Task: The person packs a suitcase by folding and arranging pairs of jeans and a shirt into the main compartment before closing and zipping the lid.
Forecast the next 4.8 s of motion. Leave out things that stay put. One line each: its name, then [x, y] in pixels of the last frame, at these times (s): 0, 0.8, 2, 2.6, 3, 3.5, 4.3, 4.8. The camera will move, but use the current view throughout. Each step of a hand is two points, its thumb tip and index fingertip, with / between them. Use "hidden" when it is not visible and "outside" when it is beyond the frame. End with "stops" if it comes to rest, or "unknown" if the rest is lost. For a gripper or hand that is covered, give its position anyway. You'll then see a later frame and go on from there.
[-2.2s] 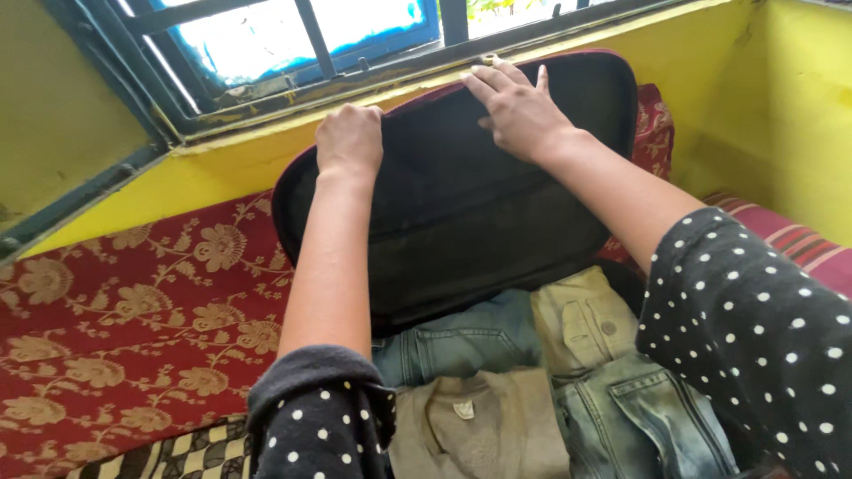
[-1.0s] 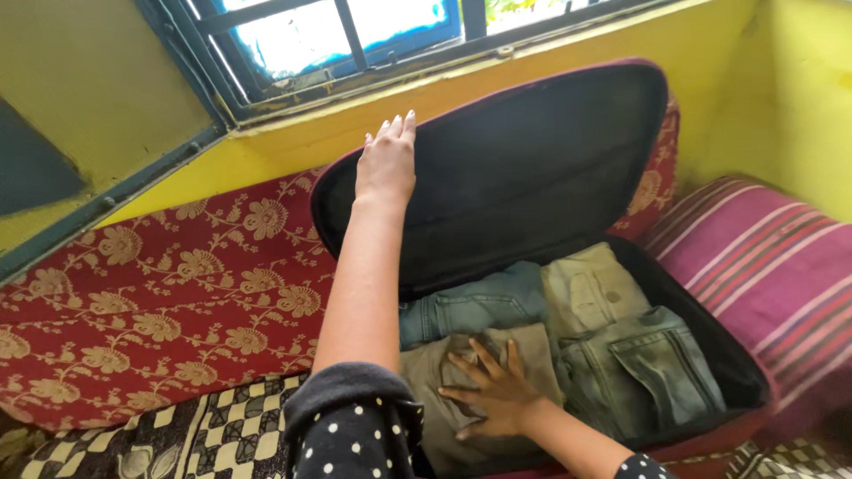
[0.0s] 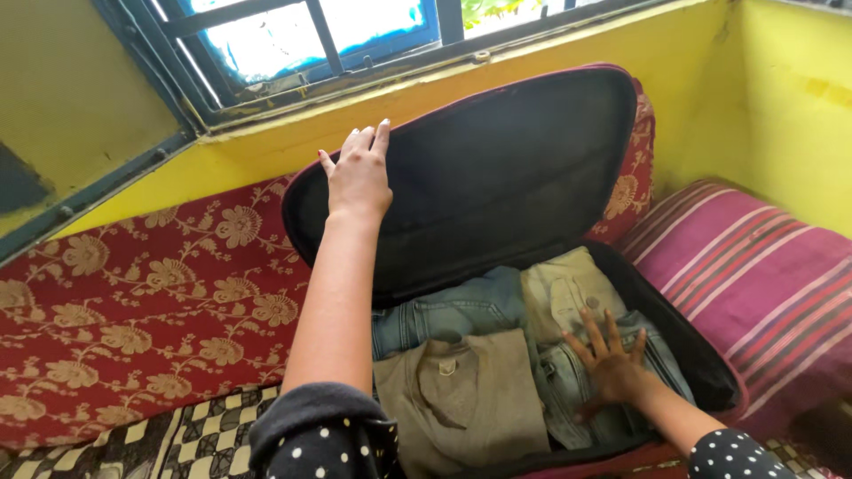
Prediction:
red suitcase lid: [466, 184] [452, 178] [452, 178] [452, 178] [446, 188] [462, 208] [509, 286] [545, 374]
left hand: [371, 179]/[383, 123] [521, 329]/[500, 290] [426, 351]/[401, 262] [362, 195]/[352, 125] [363, 185]/[354, 126] [348, 181]/[359, 174] [386, 311]/[396, 295] [437, 421]/[442, 410]
right hand: [579, 427]/[567, 332] [557, 345]/[563, 305] [512, 350]/[486, 262] [485, 188]/[447, 109] [499, 170]/[461, 90] [509, 153]/[475, 118] [570, 272]/[533, 238] [612, 409]/[600, 396]

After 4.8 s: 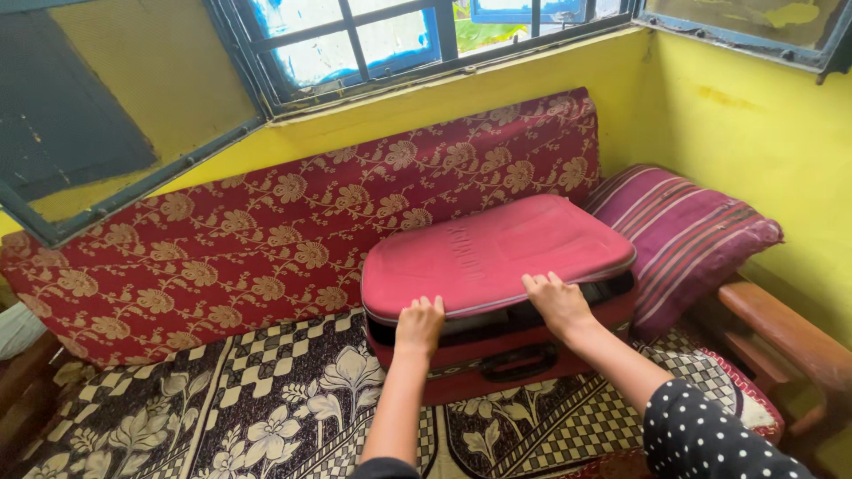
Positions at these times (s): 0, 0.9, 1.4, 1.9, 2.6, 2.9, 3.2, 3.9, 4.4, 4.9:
red suitcase lid: [495, 254] [500, 267] [501, 270] [500, 266] [505, 272] stops
left hand: [429, 314]/[433, 306] [471, 356]/[453, 324] [465, 361]/[449, 349] [447, 318]/[426, 318] [471, 303]/[457, 283] [485, 290]/[476, 268] [488, 284]/[478, 260] [491, 284]/[481, 261] [488, 287]/[475, 270] [508, 324]/[493, 304]
right hand: [543, 293]/[535, 285] [541, 326]/[556, 323] [550, 332]/[547, 315] [547, 332]/[544, 311] [590, 217]/[583, 205] [588, 230]/[571, 207] [585, 226]/[576, 208] [599, 220]/[592, 217] [646, 267]/[645, 268] [639, 314]/[647, 319]

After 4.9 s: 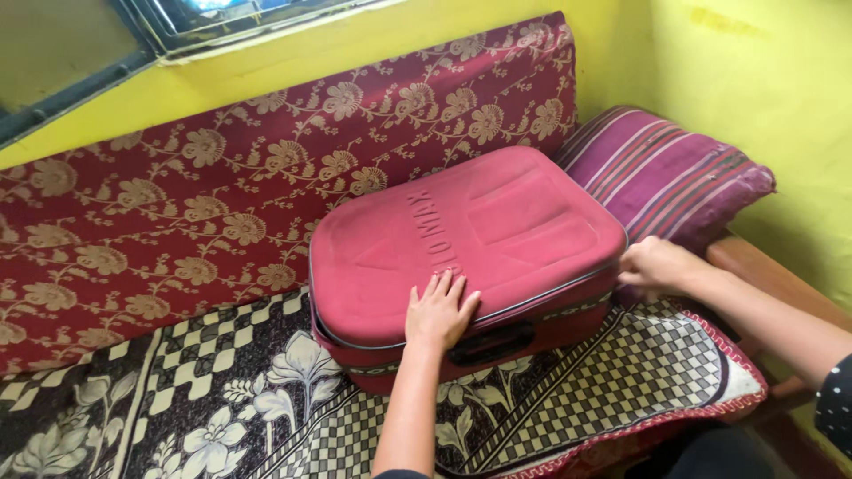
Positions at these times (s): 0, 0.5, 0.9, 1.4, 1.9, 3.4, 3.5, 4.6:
left hand: [477, 296]/[459, 273] [467, 336]/[484, 298] [476, 330]/[471, 308] [442, 334]/[435, 327] [375, 347]/[374, 355] [302, 244]/[298, 249] [303, 240]/[300, 245] [435, 294]/[410, 268]
right hand: [620, 274]/[628, 279] [473, 344]/[482, 344] [474, 307]/[470, 300] [482, 308]/[475, 275] [473, 307]/[477, 274] [437, 336]/[450, 301] [434, 339]/[446, 303] [455, 313]/[462, 278]

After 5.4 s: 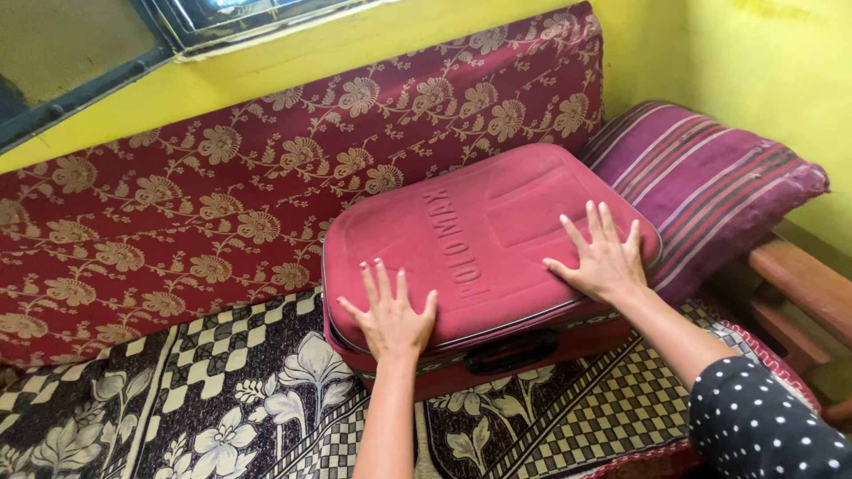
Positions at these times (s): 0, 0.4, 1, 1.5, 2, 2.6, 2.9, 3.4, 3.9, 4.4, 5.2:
left hand: [433, 293]/[396, 266] [471, 360]/[444, 290] [472, 343]/[438, 290] [452, 318]/[428, 296] [475, 350]/[431, 308] [468, 308]/[433, 258] [454, 279]/[406, 229] [442, 269]/[395, 224] [482, 274]/[446, 231] [473, 284]/[428, 237] [437, 296]/[390, 251]
right hand: [546, 262]/[564, 211] [561, 320]/[537, 263] [549, 288]/[537, 263] [527, 299]/[531, 268] [504, 347]/[505, 297] [511, 285]/[524, 227] [504, 248]/[522, 191] [481, 244]/[491, 195] [522, 251]/[552, 190] [499, 261]/[528, 201] [453, 288]/[477, 224]

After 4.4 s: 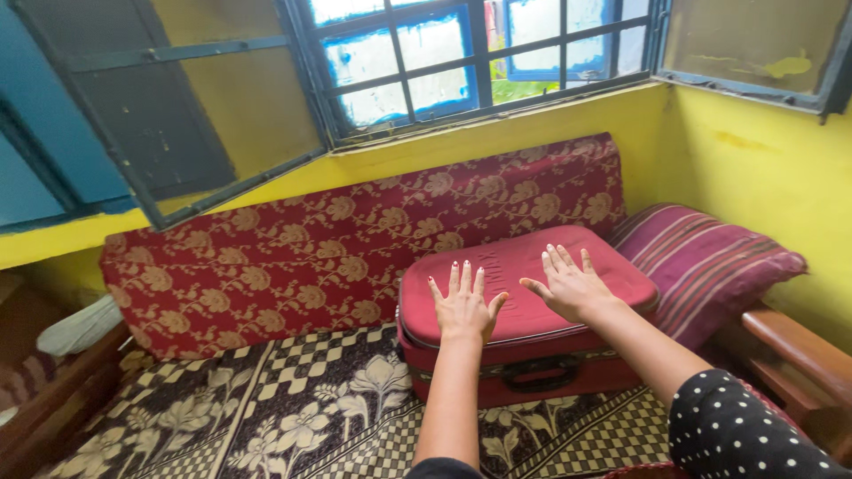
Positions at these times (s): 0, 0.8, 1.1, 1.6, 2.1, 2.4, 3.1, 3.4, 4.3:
left hand: [506, 294]/[479, 265] [482, 299]/[453, 271] unknown
right hand: [525, 283]/[548, 250] [493, 298]/[513, 261] [527, 289]/[549, 252] [526, 286]/[546, 249] [498, 297]/[514, 258] [501, 292]/[514, 256] [515, 287]/[526, 253] [510, 291]/[521, 256] [519, 290]/[529, 254]

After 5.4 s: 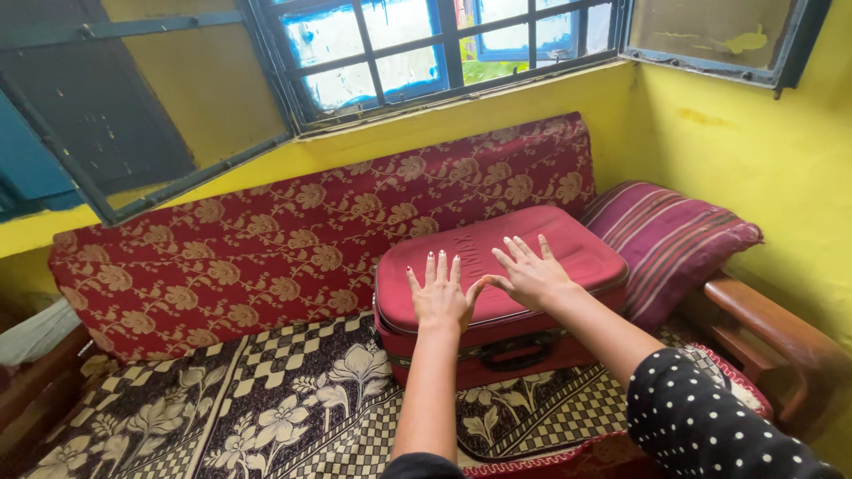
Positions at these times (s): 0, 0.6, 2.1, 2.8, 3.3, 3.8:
left hand: [487, 281]/[455, 254] [502, 280]/[473, 254] [507, 284]/[470, 252] [514, 281]/[476, 250] [470, 281]/[434, 252] [484, 279]/[449, 259]
right hand: [488, 280]/[496, 246] [497, 276]/[508, 242] [502, 279]/[510, 243] [509, 278]/[515, 244] [470, 285]/[473, 252] [484, 283]/[488, 246]

